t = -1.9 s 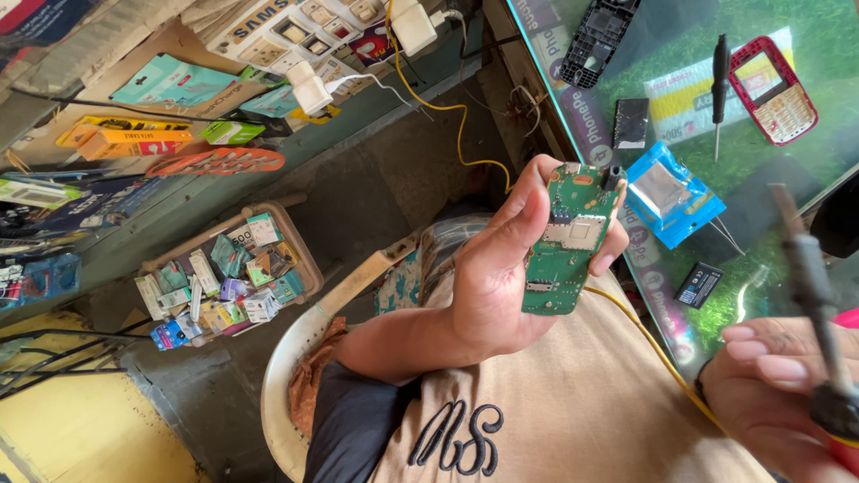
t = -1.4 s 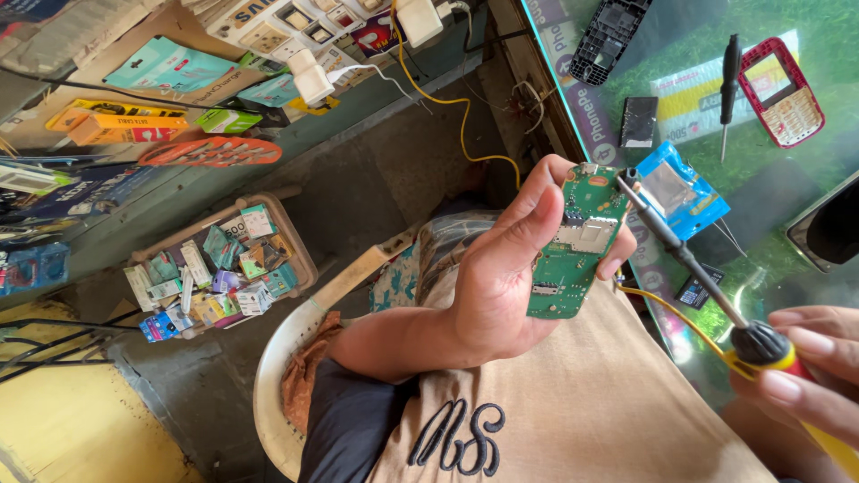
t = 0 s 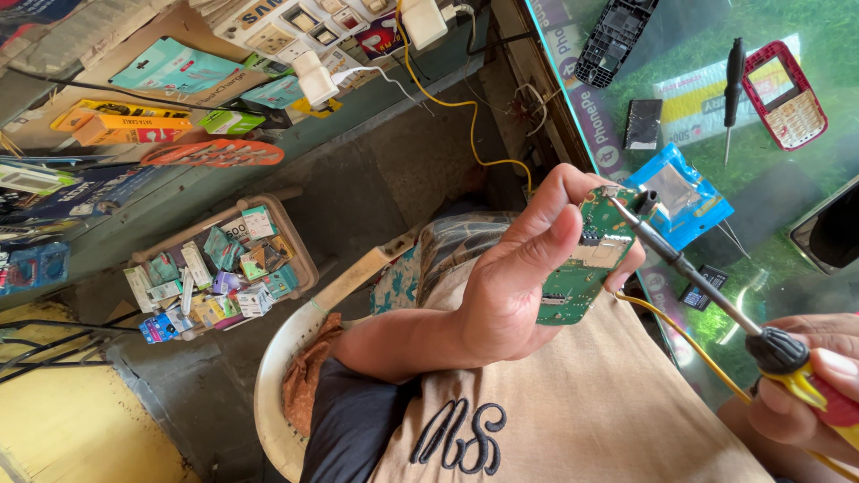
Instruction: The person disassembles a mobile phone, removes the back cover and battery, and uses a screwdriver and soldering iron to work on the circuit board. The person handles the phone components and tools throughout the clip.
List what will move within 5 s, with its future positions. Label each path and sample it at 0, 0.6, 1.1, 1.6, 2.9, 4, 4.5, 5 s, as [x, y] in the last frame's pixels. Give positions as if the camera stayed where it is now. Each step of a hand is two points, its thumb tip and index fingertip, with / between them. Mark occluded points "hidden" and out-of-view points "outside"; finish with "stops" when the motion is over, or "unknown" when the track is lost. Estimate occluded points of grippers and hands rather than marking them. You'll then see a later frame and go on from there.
green phone circuit board: [588, 256] [591, 259] [592, 256] [590, 258] [598, 261] [601, 265] [604, 265] [609, 271]
yellow and red soldering iron: [776, 352] [777, 359] [749, 363] [745, 357] [772, 379] [757, 362] [775, 369] [811, 344]
left hand: [563, 213]/[596, 236] [567, 213]/[599, 235] [567, 210]/[599, 232] [566, 214]/[602, 236] [573, 214]/[601, 236] [575, 224]/[608, 240] [577, 229]/[604, 253] [576, 219]/[614, 239]
right hand: [775, 372]/[761, 357] [781, 366]/[759, 351] [785, 363]/[756, 349] [788, 357]/[749, 346] [795, 383]/[766, 351] [795, 406]/[783, 356] [810, 408]/[786, 355] outside/[844, 332]

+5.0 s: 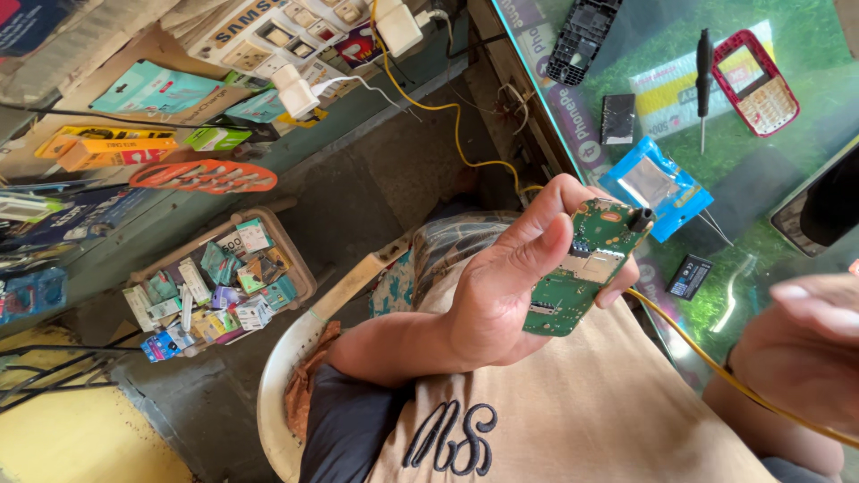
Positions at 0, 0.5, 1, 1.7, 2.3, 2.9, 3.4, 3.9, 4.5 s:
green phone circuit board: [587, 268] [592, 271] [594, 271] [592, 265] [592, 262] [578, 256] [520, 254] [541, 262] [589, 299]
yellow and red soldering iron: [798, 328] [847, 287] [838, 274] [777, 373] [733, 360] [852, 361] [825, 93] [785, 74] outside
black screwdriver: [703, 86] [703, 86] [703, 86] [703, 86] [703, 86] [703, 86] [703, 86] [688, 93] [814, 310]
left hand: [551, 218]/[591, 236] [556, 219]/[591, 245] [559, 220]/[594, 248] [556, 216]/[593, 244] [558, 212]/[591, 240] [548, 210]/[579, 237] [484, 216]/[525, 223] [507, 232]/[558, 239] [546, 298]/[600, 297]
right hand: [850, 398]/[829, 314] [838, 393]/[813, 288] [831, 388]/[806, 273] outside/[798, 334] [825, 390]/[775, 340] [844, 354]/[808, 315] [723, 129]/[741, 127] [691, 122]/[715, 120] [794, 328]/[783, 298]

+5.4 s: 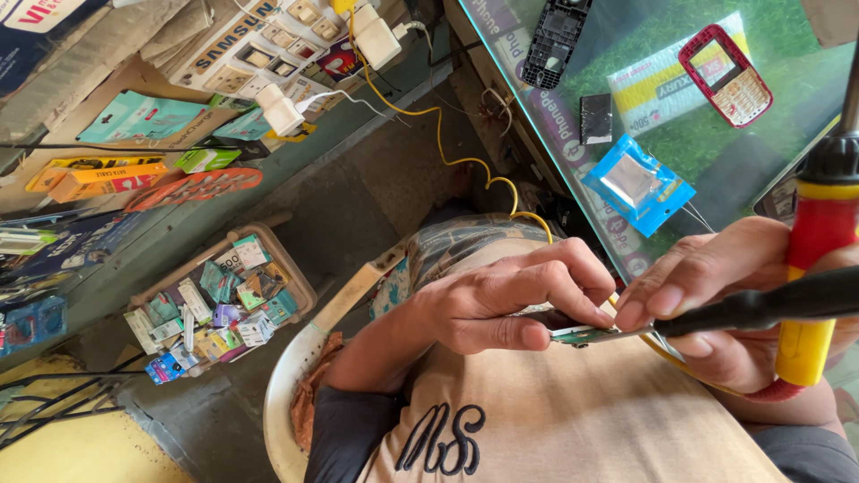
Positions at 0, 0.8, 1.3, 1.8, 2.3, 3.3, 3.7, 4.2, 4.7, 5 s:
green phone circuit board: [580, 333] [580, 339] [578, 329] [569, 285] [569, 282] [562, 276] [565, 276] [566, 274] [567, 275] [564, 268]
yellow and red soldering iron: [832, 168] [839, 246] [840, 254] [770, 95] [787, 101] [820, 396] [823, 403] [790, 415] [819, 387] [826, 308]
black screwdriver: [732, 313] [729, 346] [737, 334] [704, 137] [727, 133] [639, 341] [640, 338] [627, 334] [642, 330] [752, 294]
left hand: [541, 341]/[588, 320] [548, 348]/[586, 325] [537, 330]/[584, 316] [548, 245]/[591, 260] [546, 234]/[589, 250] [541, 227]/[574, 246] [544, 226]/[578, 247] [547, 224]/[578, 246] [547, 219]/[574, 251] [543, 214]/[571, 233]
right hand: [680, 336]/[673, 315] [672, 363]/[664, 328] [683, 345]/[676, 321] [682, 176]/[757, 157] [702, 171]/[767, 158] [677, 372]/[635, 285] [659, 361]/[640, 285] [635, 339]/[632, 280] [670, 352]/[651, 281] [720, 245]/[708, 209]

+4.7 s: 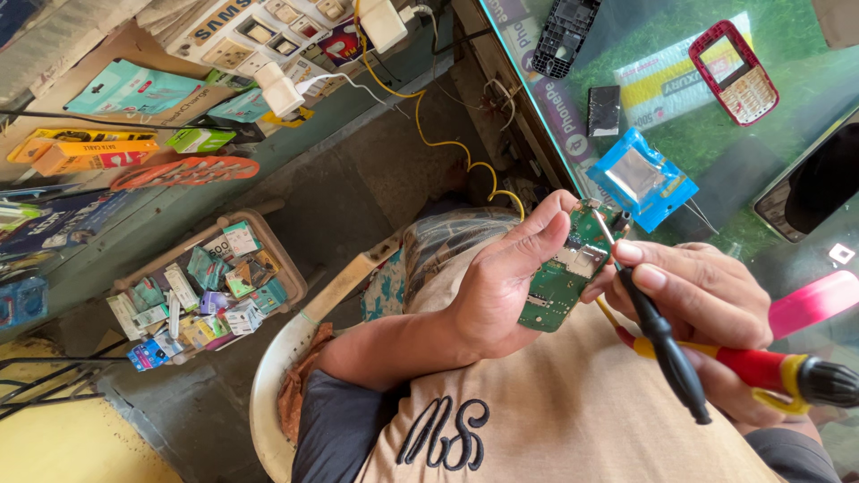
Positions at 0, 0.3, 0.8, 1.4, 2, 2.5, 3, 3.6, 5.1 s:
green phone circuit board: [570, 266] [567, 259] [528, 225] [532, 220] [581, 177] [604, 190] [597, 192] [596, 192] hidden
yellow and red soldering iron: [821, 381] [826, 305] [798, 68] [839, 135] [786, 280] [711, 264] [638, 299] [636, 294] [628, 294]
black screwdriver: [651, 319] [759, 288] [713, 111] [697, 46] [697, 46] [697, 46] hidden hidden hidden
blue plastic pouch: [642, 180] [642, 180] [642, 180] [635, 194] [654, 214] stops
left hand: [553, 208]/[578, 242] [549, 204]/[576, 224] [503, 184]/[533, 201] [506, 171]/[539, 188] [578, 212]/[565, 154] [592, 210]/[605, 165] [583, 207]/[600, 170] [585, 206]/[601, 169] unknown
right hand: [671, 345]/[656, 273] [723, 241]/[713, 205] [677, 150]/[742, 129] [809, 186]/[784, 169] [824, 329]/[815, 287] [709, 300]/[739, 286] [644, 316]/[669, 315] [641, 309]/[664, 310] [633, 306]/[657, 310]

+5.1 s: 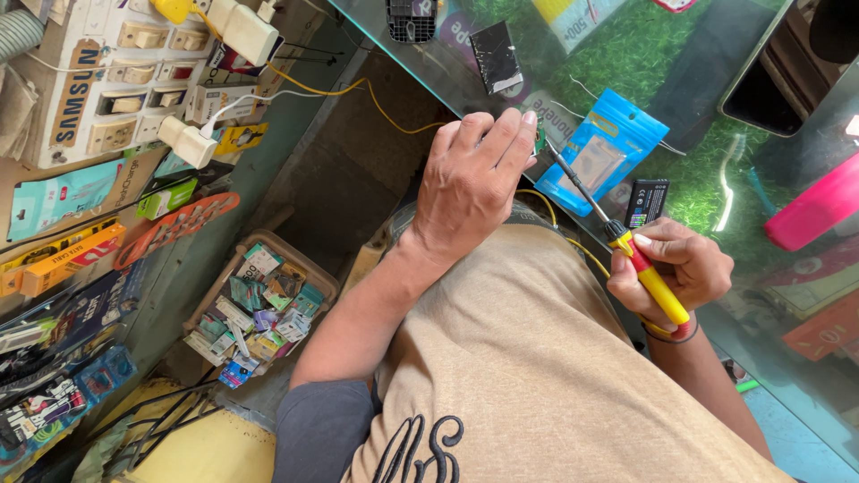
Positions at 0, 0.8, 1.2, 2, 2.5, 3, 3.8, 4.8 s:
yellow and red soldering iron: [616, 233] [619, 232] [623, 230] [622, 228] [656, 229] [632, 231] stops
right hand: [625, 245]/[652, 243] [622, 249]/[652, 245] [634, 245]/[663, 244] [632, 242]/[659, 239] [665, 245]/[696, 236] [636, 243]/[664, 235] stops

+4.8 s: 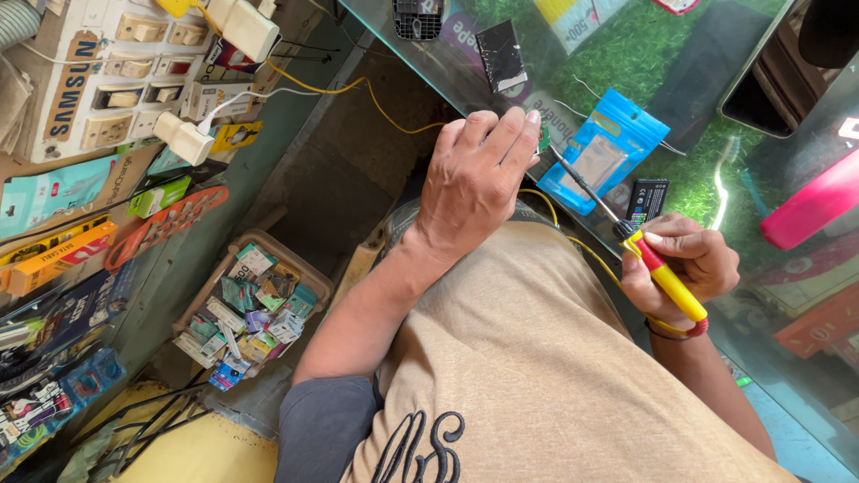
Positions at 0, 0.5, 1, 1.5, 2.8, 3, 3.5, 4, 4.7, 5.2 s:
green phone circuit board: hidden [543, 139] [543, 138] [538, 147] [522, 231] stops
yellow and red soldering iron: [627, 232] [627, 232] [615, 238] [683, 251] [641, 306] [644, 308] [678, 308] [695, 306] [650, 310] [649, 307]
right hand: [634, 245]/[661, 240] [634, 247]/[659, 243] [625, 253]/[657, 254] [683, 279]/[730, 260] [631, 347]/[681, 315] [638, 345]/[684, 316] [694, 340]/[719, 299] [718, 336]/[725, 307] [651, 349]/[697, 315] [644, 340]/[698, 315]

